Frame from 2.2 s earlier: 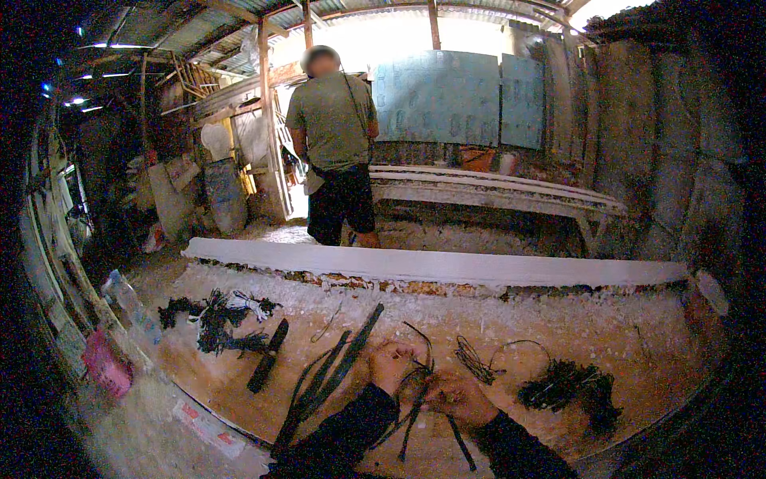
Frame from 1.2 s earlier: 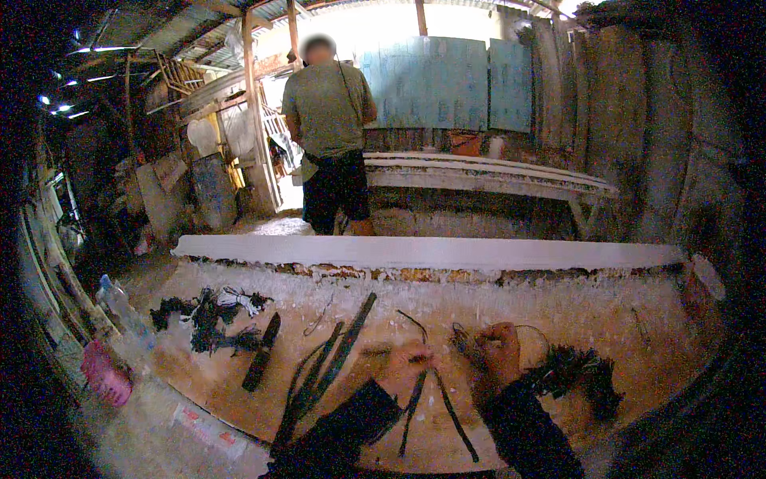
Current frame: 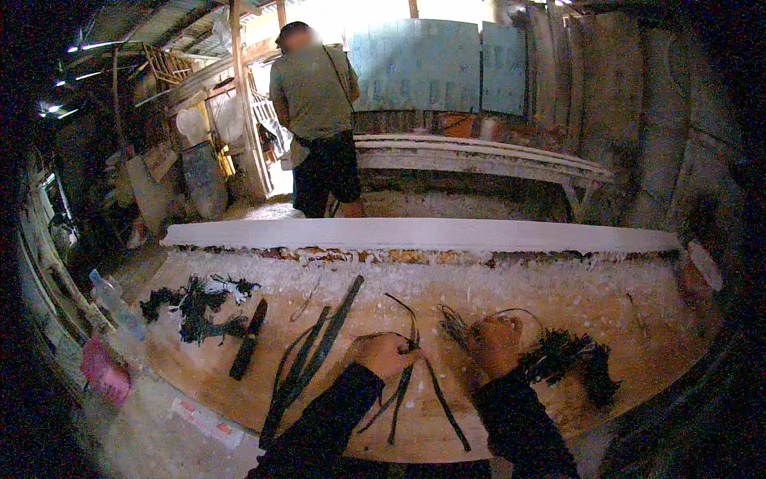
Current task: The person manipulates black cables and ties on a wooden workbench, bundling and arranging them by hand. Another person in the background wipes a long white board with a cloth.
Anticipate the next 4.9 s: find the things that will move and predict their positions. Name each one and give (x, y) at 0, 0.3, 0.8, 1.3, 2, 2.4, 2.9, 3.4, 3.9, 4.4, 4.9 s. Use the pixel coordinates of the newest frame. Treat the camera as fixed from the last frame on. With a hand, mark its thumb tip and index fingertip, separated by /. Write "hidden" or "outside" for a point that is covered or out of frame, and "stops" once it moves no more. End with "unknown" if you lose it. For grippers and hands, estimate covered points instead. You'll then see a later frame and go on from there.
short black cable: (413, 335) (419, 337) (422, 343) (434, 351) (420, 308) (436, 298) (451, 299) (427, 298) (419, 302) (409, 303) (413, 301)
left hand: (419, 355)/(400, 358) (419, 358)/(409, 352) (410, 347)/(418, 344) (435, 367)/(440, 331) (375, 309)/(378, 307) (375, 315)/(375, 312) (384, 325)/(382, 322) (423, 340)/(423, 341) stops
right hand: (472, 334)/(476, 331) (473, 335)/(479, 328) (446, 345)/(443, 336) (448, 341)/(455, 342) (491, 307)/(484, 321) (510, 297)/(498, 288) (523, 299)/(517, 281) (433, 346)/(436, 345) stops

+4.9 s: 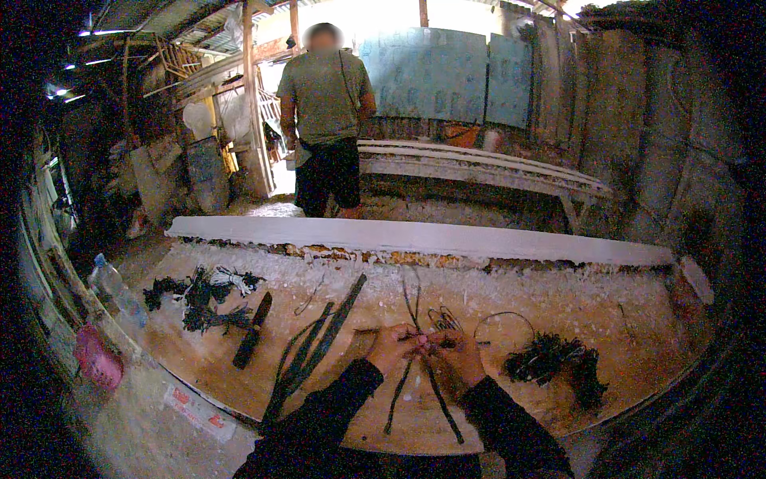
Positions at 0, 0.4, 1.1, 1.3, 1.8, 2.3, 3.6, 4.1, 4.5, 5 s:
short black cable: (413, 299) (401, 302) (404, 300) (403, 301) (405, 299) (417, 304) (403, 302) (396, 310) (391, 317) (387, 312)

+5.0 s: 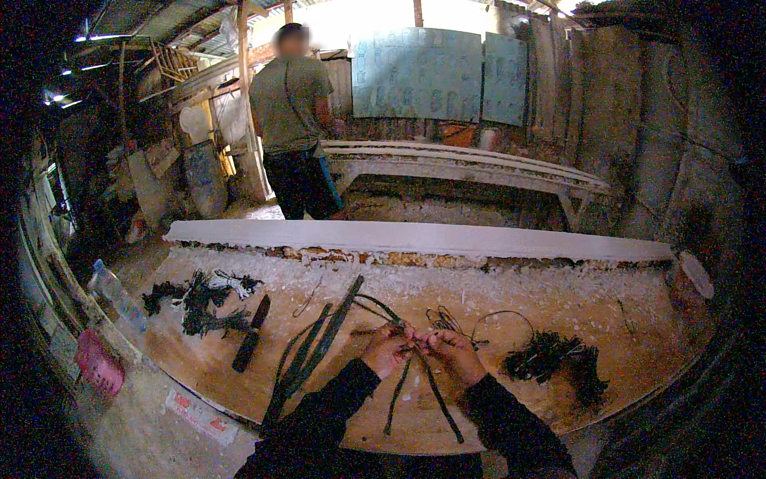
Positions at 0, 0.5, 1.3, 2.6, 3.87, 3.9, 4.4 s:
short black cable: (385, 313) (431, 314) (427, 339) (424, 342) (422, 346) (422, 346) (411, 348)
left hand: (411, 336)/(409, 334) (419, 343)/(416, 329) (427, 348)/(421, 332) (422, 340)/(417, 334) (416, 338)/(414, 338) (414, 334)/(411, 334) (406, 329)/(409, 320)
right hand: (432, 340)/(426, 339) (432, 349)/(429, 342) (436, 337)/(438, 339) (432, 340)/(428, 339) (429, 344)/(436, 342) (429, 344)/(437, 343) (439, 336)/(440, 327)

